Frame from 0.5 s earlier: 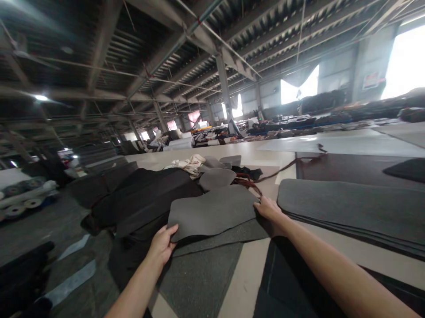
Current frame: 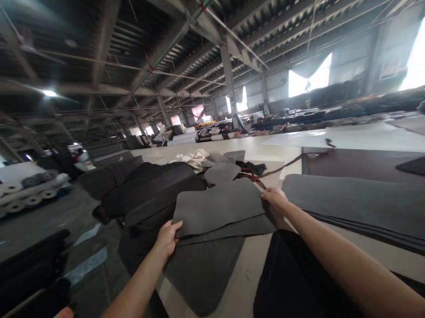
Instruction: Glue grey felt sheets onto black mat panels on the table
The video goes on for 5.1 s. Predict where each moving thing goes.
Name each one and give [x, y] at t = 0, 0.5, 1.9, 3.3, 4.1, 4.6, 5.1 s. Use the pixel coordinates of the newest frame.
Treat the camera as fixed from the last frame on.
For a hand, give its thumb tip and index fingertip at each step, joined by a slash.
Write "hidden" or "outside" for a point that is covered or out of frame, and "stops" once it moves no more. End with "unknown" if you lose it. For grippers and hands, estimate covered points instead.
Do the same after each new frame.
grey felt sheets (thin bunch): [219, 208] [220, 216] [215, 218] [187, 271] [179, 266] [181, 266] [181, 261]
left hand: [182, 217]/[183, 218] [177, 228]/[174, 222] [178, 216]/[172, 215] [219, 304]/[215, 264] [195, 273]/[196, 261] [188, 267]/[205, 256] [186, 267]/[203, 256]

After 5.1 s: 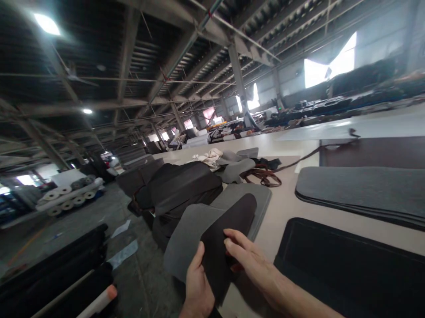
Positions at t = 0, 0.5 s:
left hand: [209, 243]/[222, 236] [209, 250]/[212, 241]
right hand: [227, 240]/[223, 232] [246, 230]/[242, 238]

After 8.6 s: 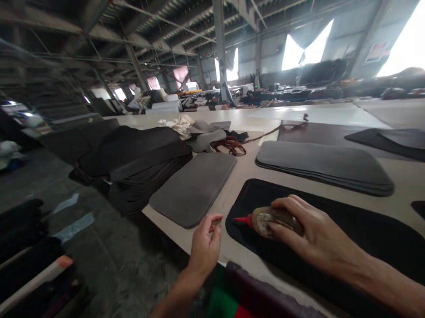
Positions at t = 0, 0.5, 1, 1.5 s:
glue bottle with red nozzle: [272, 222] [262, 228] [258, 225] [256, 221]
left hand: [218, 226]/[223, 218] [223, 225]/[234, 212] [229, 232]/[232, 209] [229, 232]/[231, 209]
right hand: [274, 222]/[271, 212] [263, 227]/[258, 218] [259, 222]/[254, 218] [260, 218]/[255, 214]

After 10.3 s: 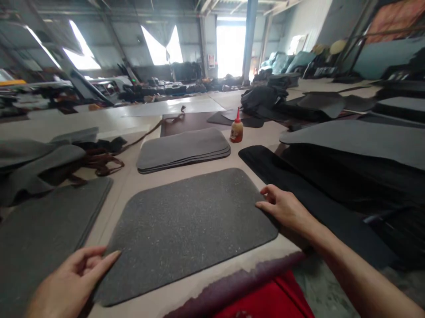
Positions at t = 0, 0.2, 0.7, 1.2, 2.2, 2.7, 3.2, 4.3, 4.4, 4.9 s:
speckled grey felt sheet: [189, 228] [190, 227] [195, 225] [199, 226] [203, 237] [186, 186] [164, 123] [187, 143] [187, 143] [182, 142]
left hand: [115, 248]/[105, 253] [118, 249]/[107, 252] [128, 232]/[120, 223] [170, 231]/[164, 206] outside/[166, 284] unknown
right hand: [258, 202]/[261, 197] [258, 201]/[261, 197] [238, 197]/[239, 187] [213, 205]/[220, 183] [261, 268]/[241, 256] unknown

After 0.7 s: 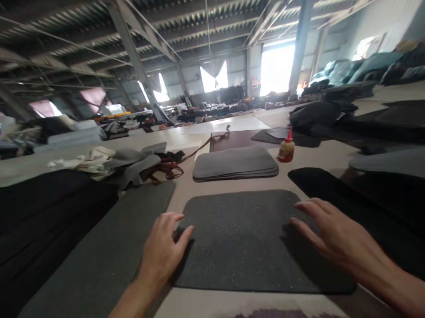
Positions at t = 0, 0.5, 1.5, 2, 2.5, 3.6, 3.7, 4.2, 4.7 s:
speckled grey felt sheet: [246, 238] [245, 241] [252, 254] [241, 199] [231, 145] [235, 158] [235, 159] [232, 158] [238, 159]
left hand: [192, 227]/[185, 218] [219, 237]/[213, 213] outside/[218, 285] unknown
right hand: [294, 222]/[294, 210] [261, 224]/[268, 202] outside/[298, 291] unknown

